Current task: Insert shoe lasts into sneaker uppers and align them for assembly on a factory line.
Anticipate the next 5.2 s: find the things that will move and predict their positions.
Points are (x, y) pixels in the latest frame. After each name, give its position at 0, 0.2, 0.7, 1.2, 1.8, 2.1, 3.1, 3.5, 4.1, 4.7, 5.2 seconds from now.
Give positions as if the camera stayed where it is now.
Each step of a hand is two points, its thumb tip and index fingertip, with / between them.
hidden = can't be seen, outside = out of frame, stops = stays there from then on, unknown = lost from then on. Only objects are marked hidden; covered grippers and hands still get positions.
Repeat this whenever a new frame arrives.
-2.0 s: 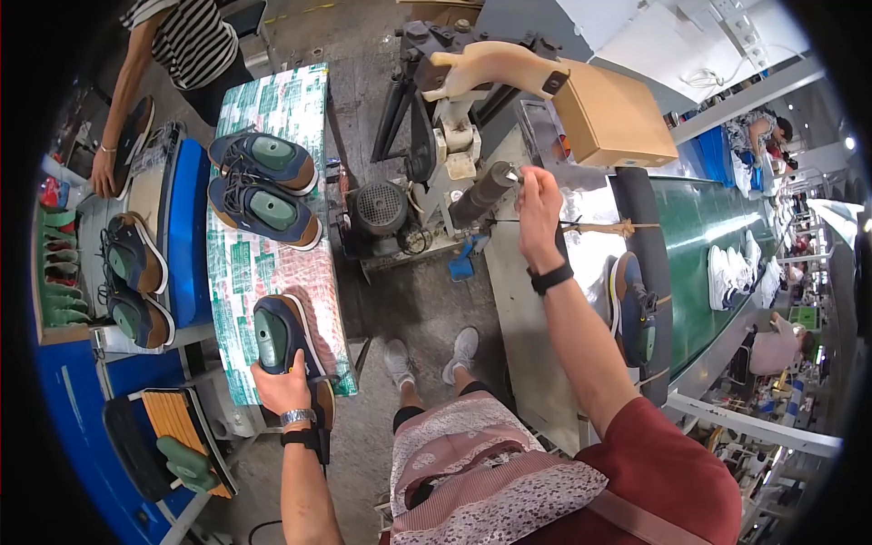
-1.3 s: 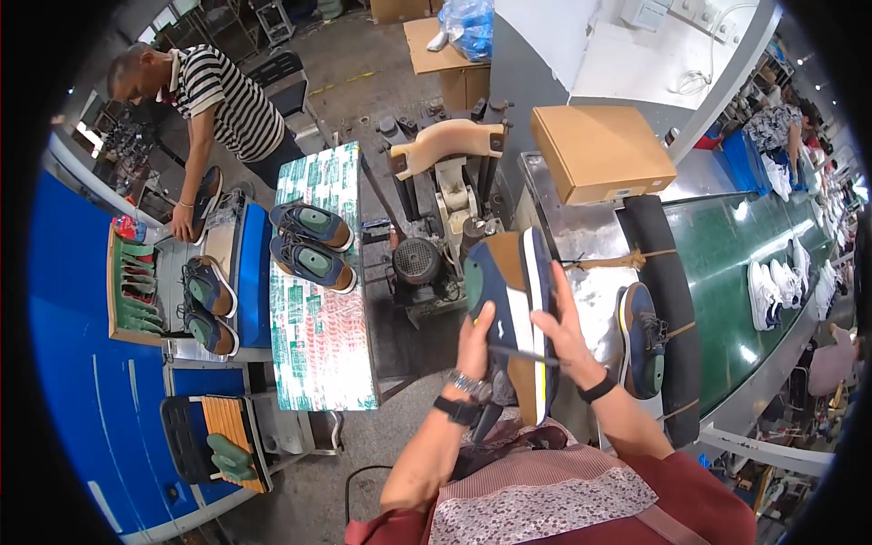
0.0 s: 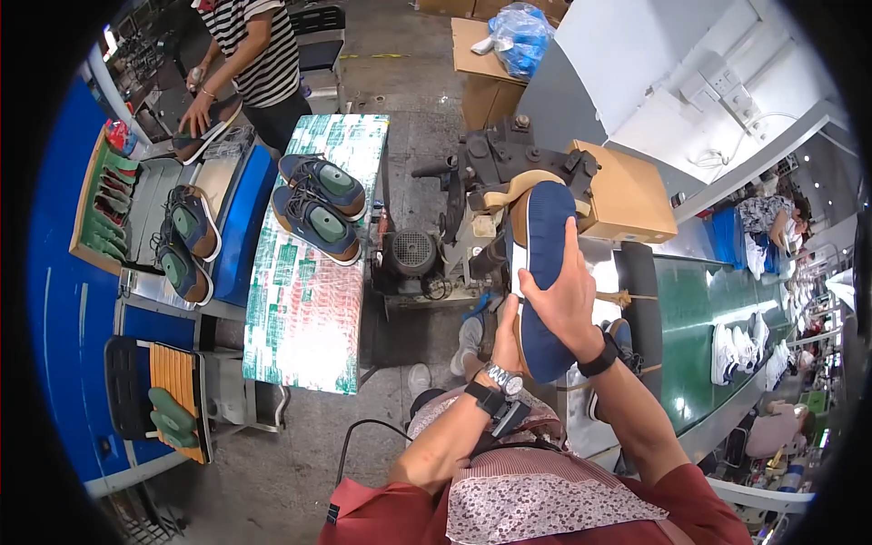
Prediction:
navy and brown sneaker: (542, 279) (550, 282) (447, 412) (561, 298) (623, 304) stops
navy and brown sneaker: (617, 352) (617, 352) (617, 352) (617, 352) (617, 376) (632, 383) (541, 280) (545, 281) (496, 394) (500, 297) (557, 275)
green plastic shoe last: hidden hidden (476, 270) (645, 413) (623, 442) (610, 458) stops
green plastic shoe last: (629, 397) (629, 397) (629, 397) (629, 397) (638, 399) (651, 347) hidden hidden (547, 279) (596, 395) (589, 473)
left hand: (507, 297)/(545, 295) (513, 303)/(544, 301) (389, 434)/(395, 393) (553, 337)/(529, 295) (592, 376)/(619, 336) (604, 401)/(609, 336) (523, 269)/(536, 274) (528, 275)/(531, 292) (470, 414)/(456, 361) (490, 318)/(485, 305) (585, 268)/(566, 253)
right hand: (527, 276)/(577, 221) (532, 286)/(591, 229) (517, 258)/(485, 251) (622, 431)/(658, 430) (616, 411)/(626, 398) (687, 363)/(664, 337) (536, 252)/(569, 227) (537, 263)/(579, 235) (587, 310)/(553, 303) (589, 398)/(579, 365) (568, 460)/(582, 454)

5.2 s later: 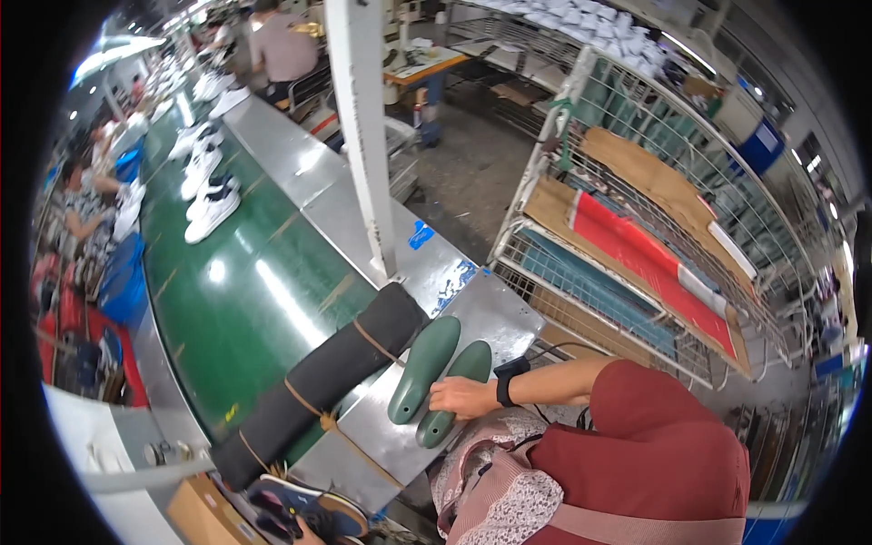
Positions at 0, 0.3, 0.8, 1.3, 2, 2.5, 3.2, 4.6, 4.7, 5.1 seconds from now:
navy and brown sneaker: (277, 523) (338, 540) (223, 386) (207, 354) stops
navy and brown sneaker: (313, 507) (310, 487) (204, 360) (175, 337) stops
green plastic shoe last: (424, 368) (424, 368) (424, 368) (431, 379) (617, 124) hidden hidden hidden hidden hidden
green plastic shoe last: (456, 392) (460, 386) (459, 384) (465, 390) (632, 178) hidden hidden hidden hidden hidden
left hand: (297, 522)/(302, 533) (296, 513)/(297, 515) (218, 397)/(208, 407) (437, 399)/(429, 388) (619, 169)/(601, 129) (489, 456)/(469, 453) outside outside outside outside/(373, 535)
right hand: (457, 417)/(441, 408) (466, 401)/(452, 380) (434, 418)/(479, 387) (463, 428)/(476, 387) (648, 160)/(630, 164) unknown

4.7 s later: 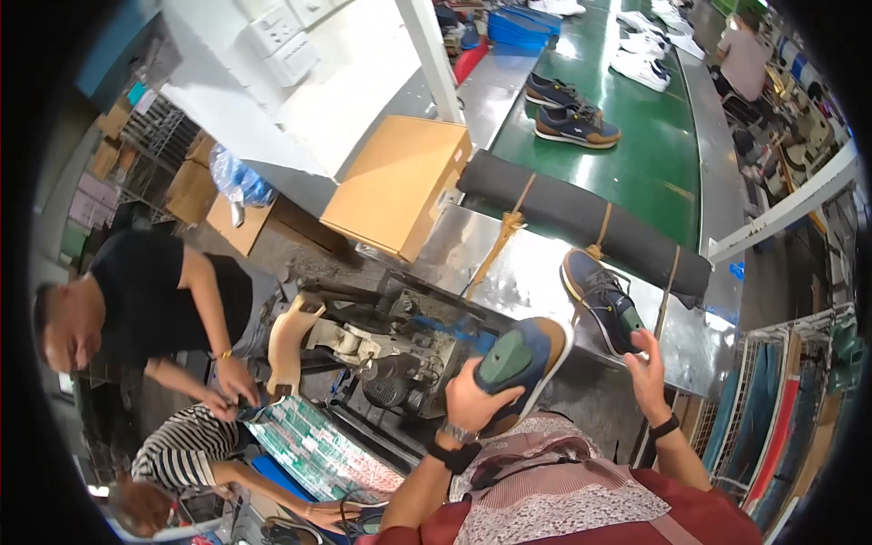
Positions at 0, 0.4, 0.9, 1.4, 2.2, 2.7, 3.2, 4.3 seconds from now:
navy and brown sneaker: (520, 368) (536, 321) (562, 356) (571, 377) (570, 391) (562, 385) (464, 410) (387, 405)
green plastic shoe last: (504, 357) (525, 291) (568, 318) (585, 332) (592, 347) (571, 332) (437, 373) hidden
left hand: (517, 393)/(489, 368) (536, 323)/(546, 321) (548, 325)/(576, 340) (561, 342)/(585, 354) (566, 353)/(587, 373) (550, 346)/(566, 348) (450, 385)/(467, 372) (403, 395)/(440, 352)
right hand: (627, 356)/(641, 329) (574, 348)/(597, 305) (587, 383)/(623, 354) (605, 395)/(629, 365) (610, 409)/(623, 380) (600, 389)/(615, 360) (477, 389)/(484, 322) (385, 397)/(355, 329)

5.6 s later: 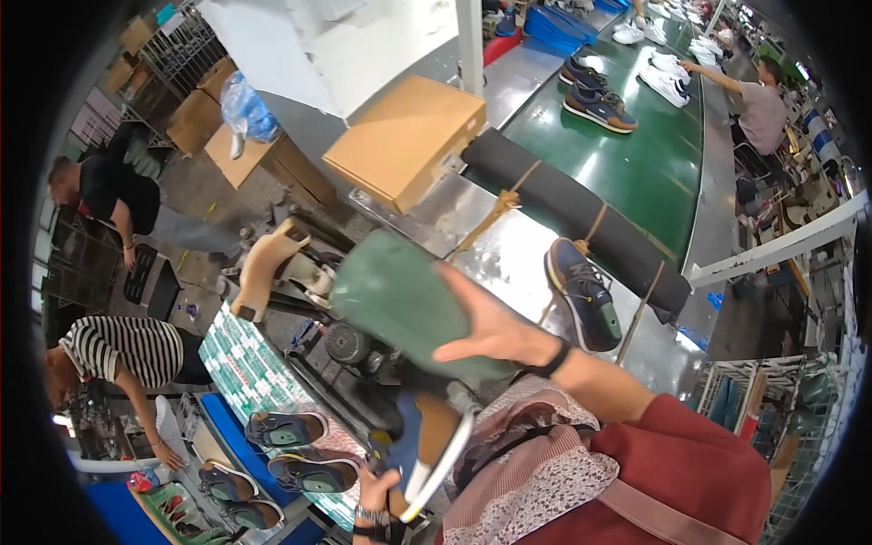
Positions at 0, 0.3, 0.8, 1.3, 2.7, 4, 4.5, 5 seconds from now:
navy and brown sneaker: (425, 452) (489, 262) (519, 223) hidden (513, 227) (513, 227) (492, 212) (529, 191)
navy and brown sneaker: (583, 293) (583, 293) (585, 294) (519, 266) (392, 303) (435, 260) (505, 245) (547, 183)
green plastic shoe last: (409, 302) (648, 273) (646, 322) stops
green plastic shoe last: (608, 322) (608, 322) (609, 314) (466, 292) hidden (564, 318) (635, 330) (637, 344)
left hand: (403, 469)/(393, 448) (482, 284)/(455, 280) (539, 295)/(513, 258) (541, 338)/(475, 297) (379, 325)/(415, 342) (432, 273)/(400, 275) (491, 242)/(465, 238) (525, 168)/(494, 175)
right hand: (442, 352)/(440, 268) (640, 306)/(674, 271) (600, 331)/(608, 302) (575, 267)/(543, 243) (374, 316)/(371, 274) (562, 332)/(552, 309) (617, 352)/(632, 333) (610, 352)/(611, 338)

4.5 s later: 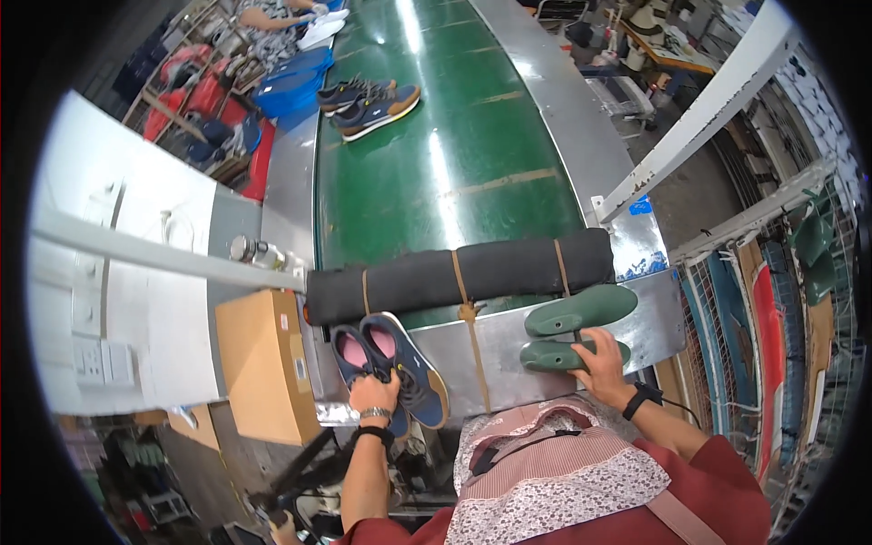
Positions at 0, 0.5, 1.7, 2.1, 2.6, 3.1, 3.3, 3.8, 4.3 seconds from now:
navy and brown sneaker: (365, 375) (365, 359) (367, 211) stops
navy and brown sneaker: (406, 368) (380, 305) (351, 140) stops
green plastic shoe last: (580, 311) (580, 311) (797, 344) hidden hidden hidden hidden hidden hidden
green plastic shoe last: (572, 356) (587, 358) (778, 407) hidden hidden hidden hidden hidden hidden
navy and brown sneaker: outside outside outside outside outside outside outside outside (416, 510)
navy and brown sneaker: outside outside outside outside outside outside outside (464, 359) (480, 351)
green plastic shoe last: outside outside outside outside outside outside outside outside (375, 514)
green plastic shoe last: outside outside outside outside outside outside outside (492, 387) (469, 470)
left hand: (395, 372)/(375, 385) (350, 314)/(338, 342) (770, 408)/(799, 343) (784, 360)/(795, 340) outside outside outside outside (411, 520)/(415, 495)
right hand: (574, 372)/(575, 348) (570, 372)/(560, 359) (763, 445)/(783, 399) (826, 321)/(821, 315) (521, 499)/(505, 492) outside outside (508, 378)/(504, 353) (393, 518)/(363, 473)

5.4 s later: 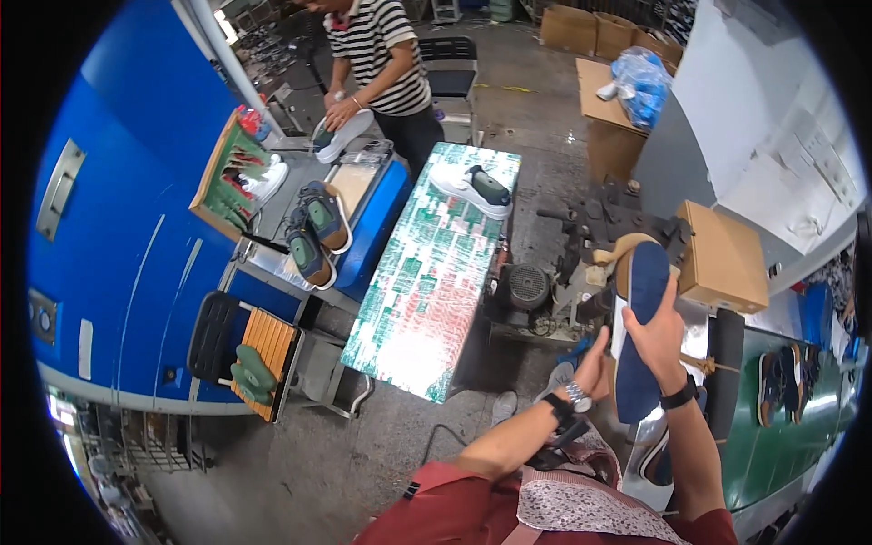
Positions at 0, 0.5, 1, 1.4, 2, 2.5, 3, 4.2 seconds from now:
navy and brown sneaker: (640, 331) (643, 339) (520, 427) (606, 397) (709, 365) stops
navy and brown sneaker: (659, 461) (659, 461) (659, 461) (665, 447) (672, 428) (681, 404) (639, 323) (646, 340)
green plastic shoe last: hidden hidden (580, 306) (708, 425) (654, 515) (654, 515) hidden hidden
green plastic shoe last: hidden hidden hidden hidden (691, 458) (711, 367) hidden hidden
left hand: (606, 330)/(639, 349) (614, 332)/(641, 343) (481, 419)/(488, 396) (576, 395)/(575, 369) (662, 385)/(684, 351) (653, 451)/(654, 382) (632, 326)/(618, 317) (633, 351)/(622, 345)
right hand: (630, 311)/(674, 273) (636, 331)/(690, 293) (601, 317)/(589, 293) (682, 457)/(723, 446) (654, 467)/(682, 460) (723, 418)/(713, 397) (647, 301)/(676, 281) (644, 348)/(685, 316)

